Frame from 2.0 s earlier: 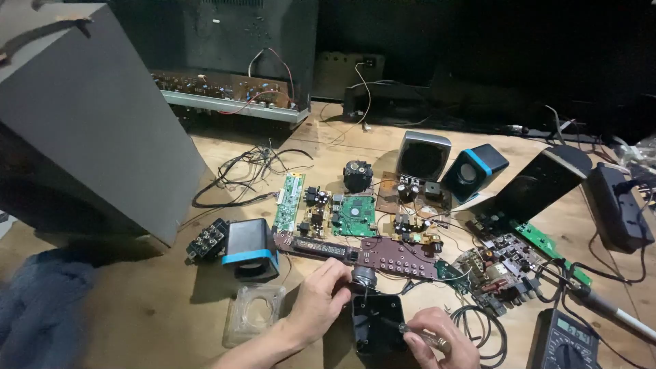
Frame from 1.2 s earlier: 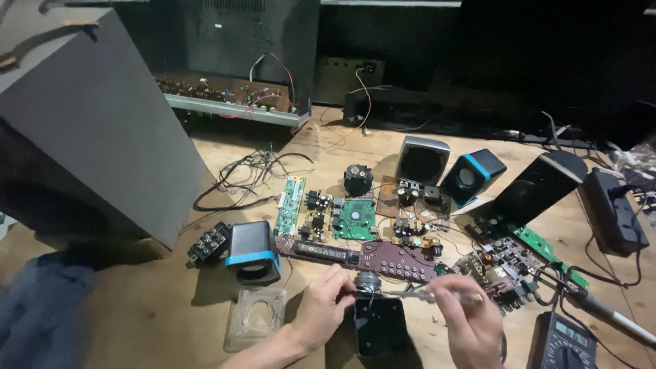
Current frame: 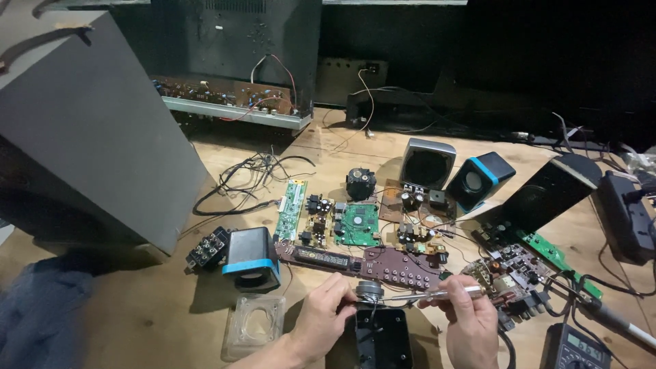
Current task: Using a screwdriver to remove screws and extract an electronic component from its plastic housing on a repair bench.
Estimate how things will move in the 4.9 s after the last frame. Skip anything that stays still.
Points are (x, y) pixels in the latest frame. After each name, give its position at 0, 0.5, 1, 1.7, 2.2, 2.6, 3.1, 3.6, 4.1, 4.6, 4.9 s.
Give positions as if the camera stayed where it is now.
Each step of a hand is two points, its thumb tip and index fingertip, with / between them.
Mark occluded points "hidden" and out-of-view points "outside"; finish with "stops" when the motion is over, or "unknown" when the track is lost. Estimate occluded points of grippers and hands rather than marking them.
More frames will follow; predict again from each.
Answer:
right hand: (454, 280)/(442, 287) (450, 282)/(435, 288) (441, 285)/(435, 291) (446, 282)/(438, 289) (450, 282)/(439, 292) (448, 281)/(438, 291) (446, 284)/(440, 292) (446, 284)/(438, 291) (445, 284)/(439, 292) (444, 285)/(438, 293) (442, 289)/(435, 292)

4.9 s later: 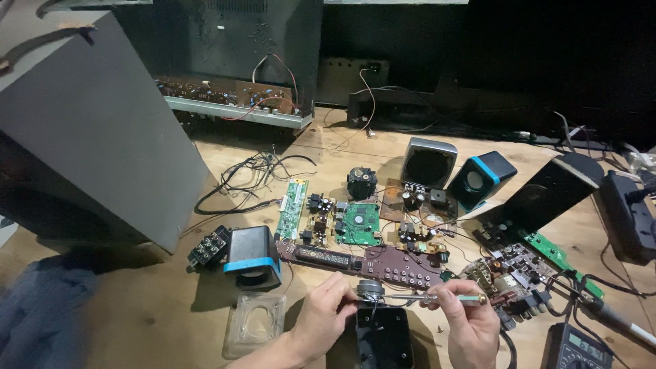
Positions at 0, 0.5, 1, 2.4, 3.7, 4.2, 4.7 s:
slim screwdriver with clear handle: (432, 297) (429, 304) (426, 304) (426, 306) (422, 306) stops
right hand: (443, 288)/(436, 290) (435, 307)/(432, 302) (431, 304)/(430, 302) (435, 303)/(432, 305) (427, 308)/(427, 304) stops

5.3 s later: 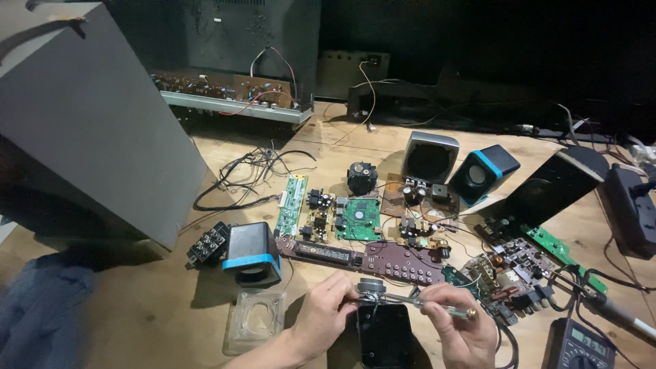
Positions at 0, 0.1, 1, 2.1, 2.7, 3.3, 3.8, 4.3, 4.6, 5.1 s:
slim screwdriver with clear handle: (422, 303) (425, 302) (430, 296) (428, 295) (431, 294) stops
right hand: (427, 306)/(426, 300) (432, 304)/(431, 301) (441, 291)/(436, 289) (440, 290)/(431, 289) (443, 287)/(437, 289) (447, 279)/(441, 289) stops

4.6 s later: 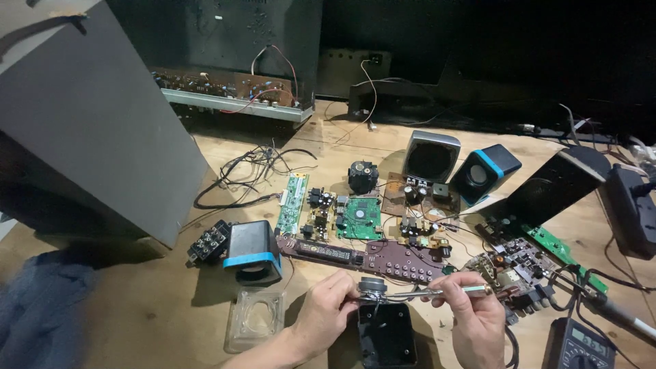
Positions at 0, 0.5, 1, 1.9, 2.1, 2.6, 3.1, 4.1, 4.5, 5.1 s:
right hand: (450, 281)/(441, 286) (450, 282)/(441, 288) (443, 283)/(434, 287) (447, 285)/(437, 286) (440, 285)/(431, 286) (437, 289)/(428, 287) (443, 287)/(436, 286) (432, 295)/(425, 288) (439, 290)/(434, 286) (445, 289)/(438, 288)

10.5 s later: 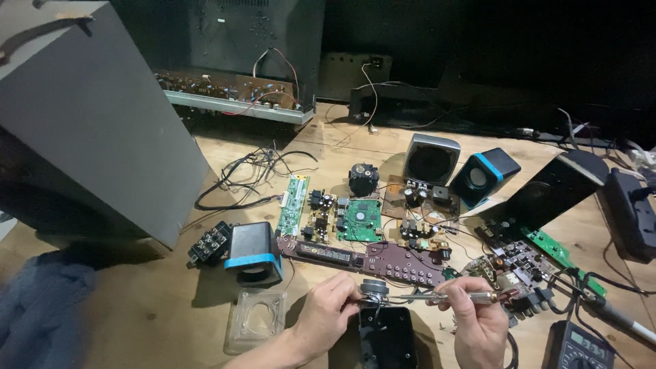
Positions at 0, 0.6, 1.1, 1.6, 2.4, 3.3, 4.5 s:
right hand: (455, 285)/(446, 292) (450, 286)/(440, 291) (452, 285)/(441, 292) (451, 286)/(441, 292) (450, 285)/(441, 292) (452, 286)/(441, 292) (442, 289)/(434, 296)

